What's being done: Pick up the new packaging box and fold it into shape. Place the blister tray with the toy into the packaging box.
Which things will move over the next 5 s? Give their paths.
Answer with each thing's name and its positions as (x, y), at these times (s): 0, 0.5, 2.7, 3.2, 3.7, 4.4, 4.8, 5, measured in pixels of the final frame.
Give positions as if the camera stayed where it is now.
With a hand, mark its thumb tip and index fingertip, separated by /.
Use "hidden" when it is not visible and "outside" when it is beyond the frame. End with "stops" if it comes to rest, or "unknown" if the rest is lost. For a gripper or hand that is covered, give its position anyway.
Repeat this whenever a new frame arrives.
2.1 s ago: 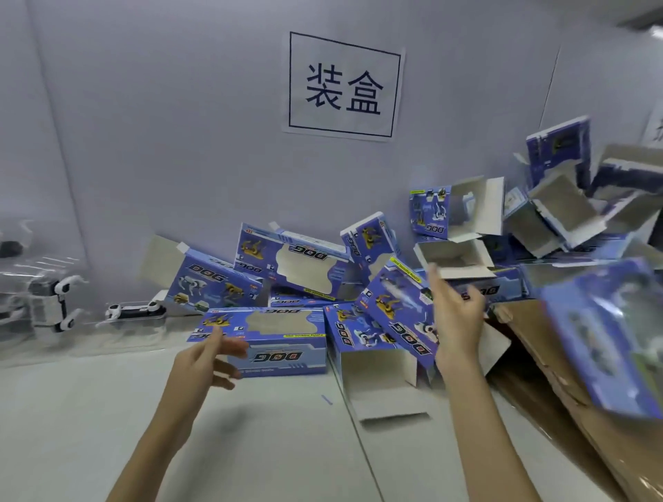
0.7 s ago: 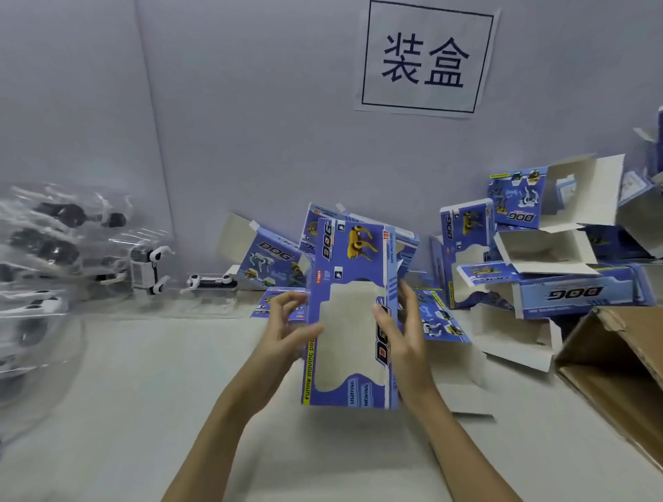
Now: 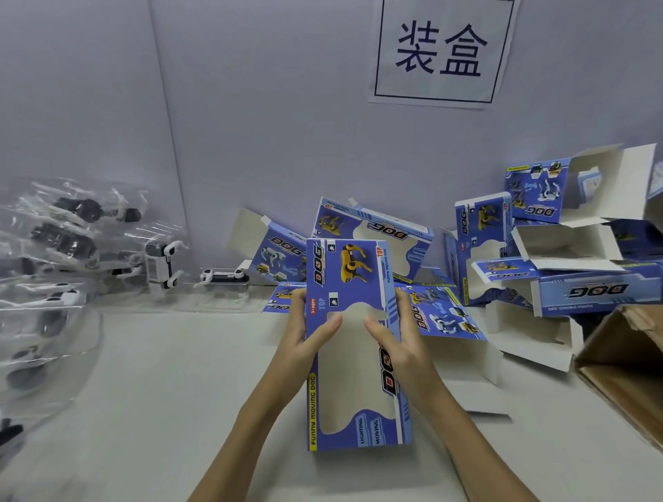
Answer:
blue DOG toy box: (354, 345) (347, 353) hidden hidden (275, 329) (250, 303) (253, 318) (269, 319)
clear blister tray with robot dog: (8, 440) (8, 440) outside (78, 362) (219, 203) (333, 278) (346, 290) (334, 288)
left hand: (340, 313)/(321, 287) (315, 296)/(315, 283) unknown
right hand: (367, 320)/(383, 282) (356, 330)/(385, 282) outside (94, 405)/(106, 345) (247, 253)/(262, 199) (364, 302)/(356, 261) (359, 298)/(354, 264) (320, 289)/(353, 248)

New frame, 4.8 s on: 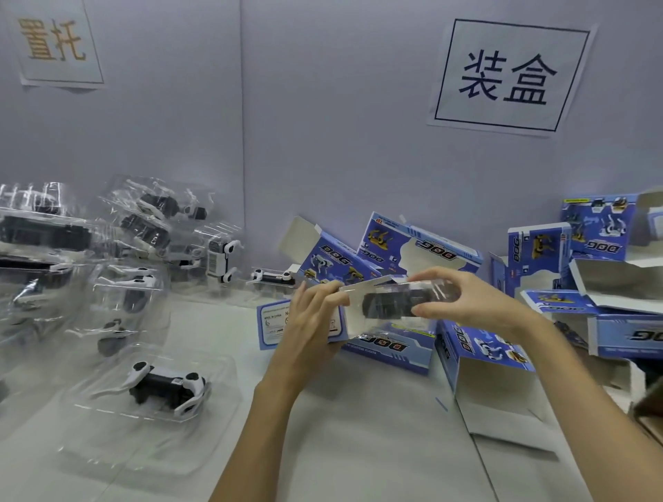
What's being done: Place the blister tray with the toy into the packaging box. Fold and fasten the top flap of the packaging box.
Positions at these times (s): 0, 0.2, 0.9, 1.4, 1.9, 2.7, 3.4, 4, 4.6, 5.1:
blue DOG toy box: (306, 319) (321, 322) (351, 323) (390, 359) (399, 365) (421, 360) (404, 348) (406, 364) (405, 367) (399, 370)
clear blister tray with robot dog: (399, 303) (386, 300) (347, 288) hidden hidden hidden (400, 373) (401, 381) (403, 377) hidden
left hand: (349, 338)/(346, 295) (361, 340)/(358, 295) (374, 311)/(329, 266) (383, 315)/(371, 277) (392, 319)/(387, 298) (408, 325)/(380, 271) (404, 328)/(380, 285) (383, 308)/(381, 287) (388, 306)/(387, 298) (394, 310)/(372, 274)
right hand: (412, 313)/(408, 280) (373, 300)/(407, 265) (376, 306)/(386, 269) (407, 310)/(421, 278) (428, 308)/(422, 300) (483, 310)/(462, 293) (434, 308)/(426, 303) (442, 309)/(440, 303) (443, 309)/(434, 302) (431, 317)/(419, 293)

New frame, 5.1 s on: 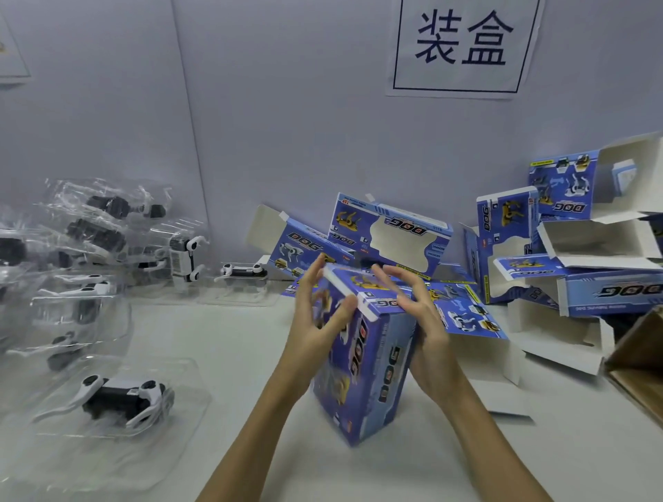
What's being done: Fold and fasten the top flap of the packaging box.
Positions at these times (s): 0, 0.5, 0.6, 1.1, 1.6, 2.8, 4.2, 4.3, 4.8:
blue DOG toy box: (365, 354) (358, 356) (357, 357) (333, 317) (332, 321) (330, 313) (323, 338) (322, 339) (347, 329)
left hand: (354, 293)/(331, 258) (364, 312)/(334, 274) (362, 316)/(334, 277) (380, 347)/(336, 258) (374, 359)/(344, 267) (377, 344)/(332, 257) (372, 330)/(348, 273) (369, 330)/(345, 275) (377, 355)/(351, 269)
right hand: (393, 296)/(381, 272) (374, 291)/(383, 286) (379, 287)/(382, 282) (382, 295)/(382, 282) (377, 300)/(376, 269) (372, 301)/(363, 272) (364, 304)/(365, 290) (360, 305)/(362, 291) (378, 295)/(377, 282)

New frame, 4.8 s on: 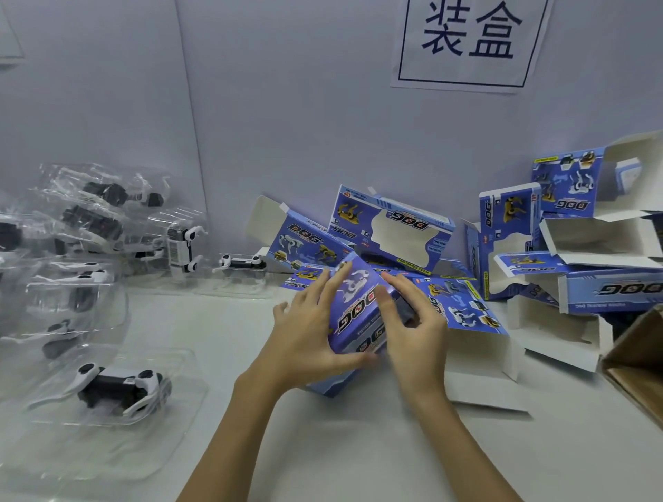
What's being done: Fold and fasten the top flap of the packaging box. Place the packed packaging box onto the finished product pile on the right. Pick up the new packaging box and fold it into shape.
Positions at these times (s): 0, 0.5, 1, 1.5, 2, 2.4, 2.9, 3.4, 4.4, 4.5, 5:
blue DOG toy box: (350, 321) (350, 335) (340, 290) (352, 284) (344, 295) (465, 207) outside hidden hidden hidden hidden
clear blister tray with robot dog: hidden hidden (341, 284) (351, 280) (343, 290) (459, 207) hidden hidden hidden hidden hidden
blue DOG toy box: (468, 329) (468, 329) (468, 329) (468, 329) (468, 329) (468, 329) (468, 329) (468, 311) (379, 257) (379, 252) (427, 282)
left hand: (379, 348)/(353, 261) (333, 291)/(349, 297) (311, 277)/(298, 258) (303, 274)/(317, 268) (290, 278)/(304, 272) (266, 266)/(296, 263) (294, 275)/(329, 298) (352, 328)/(357, 290) (367, 283)/(344, 274) (354, 284)/(346, 265) (339, 300)/(355, 314)
right hand: (380, 288)/(380, 275) (398, 280)/(386, 281) (387, 285)/(385, 261) (401, 284)/(402, 259) (381, 315)/(388, 291) (459, 266)/(480, 254) (513, 286)/(523, 283) (460, 308)/(466, 294) (389, 308)/(425, 231) (396, 286)/(418, 229) (458, 269)/(479, 238)

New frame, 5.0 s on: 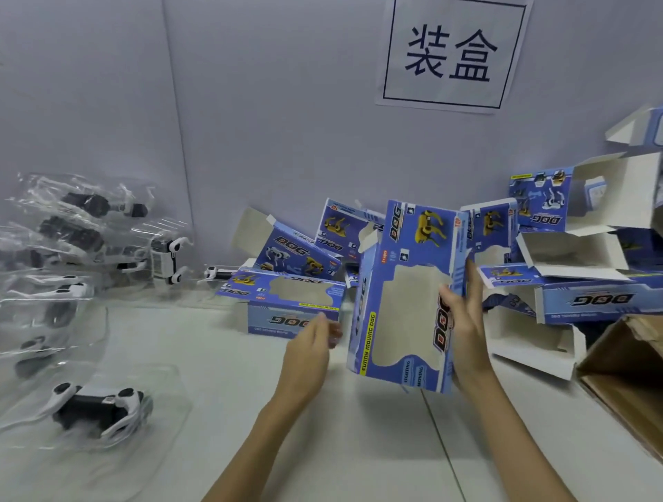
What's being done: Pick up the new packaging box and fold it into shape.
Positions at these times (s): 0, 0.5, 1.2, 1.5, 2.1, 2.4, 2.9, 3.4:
blue DOG toy box: (409, 300) (360, 340) (355, 328) (378, 353) (354, 362) stops
left hand: (325, 314)/(341, 328) (353, 313)/(325, 277) (332, 296)/(320, 260) (340, 300)/(311, 257) (357, 323)/(333, 297) (358, 321)/(330, 298) (357, 329)/(326, 292) (338, 306)/(319, 275)
right hand: (440, 283)/(460, 253) (376, 315)/(394, 279) (356, 323)/(387, 273) (389, 325)/(369, 311) (371, 319)/(374, 287) (367, 319)/(398, 272) (365, 328)/(386, 302) (386, 309)/(391, 284)

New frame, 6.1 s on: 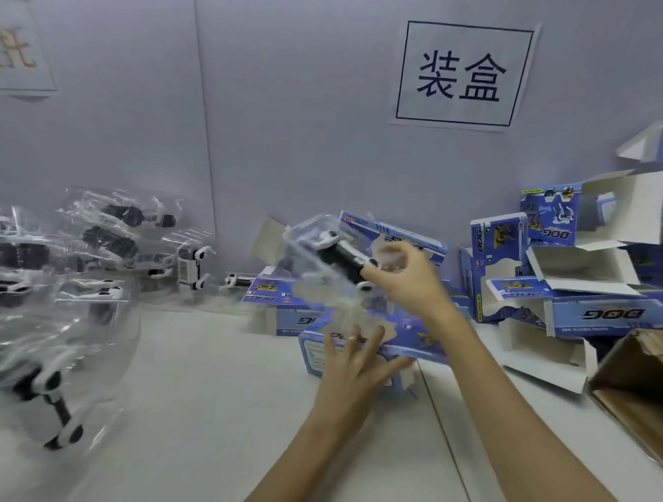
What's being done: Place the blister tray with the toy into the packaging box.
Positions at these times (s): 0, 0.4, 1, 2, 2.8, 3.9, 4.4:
blue DOG toy box: (363, 347) (357, 316) (325, 298) (338, 318) (347, 320) (362, 350) (367, 353)
clear blister tray with robot dog: (340, 257) (459, 235) (434, 290) (428, 305) (436, 305) hidden hidden
left hand: (366, 370)/(402, 356) (369, 357)/(359, 297) (345, 333)/(313, 283) (358, 357)/(354, 308) (364, 361)/(372, 321) (370, 335)/(342, 283) (362, 325)/(355, 300)
right hand: (363, 267)/(375, 249) (482, 240)/(493, 225) (468, 291)/(442, 262) (444, 291)/(429, 277) (442, 282)/(427, 272) (370, 298)/(354, 301) (391, 299)/(390, 290)

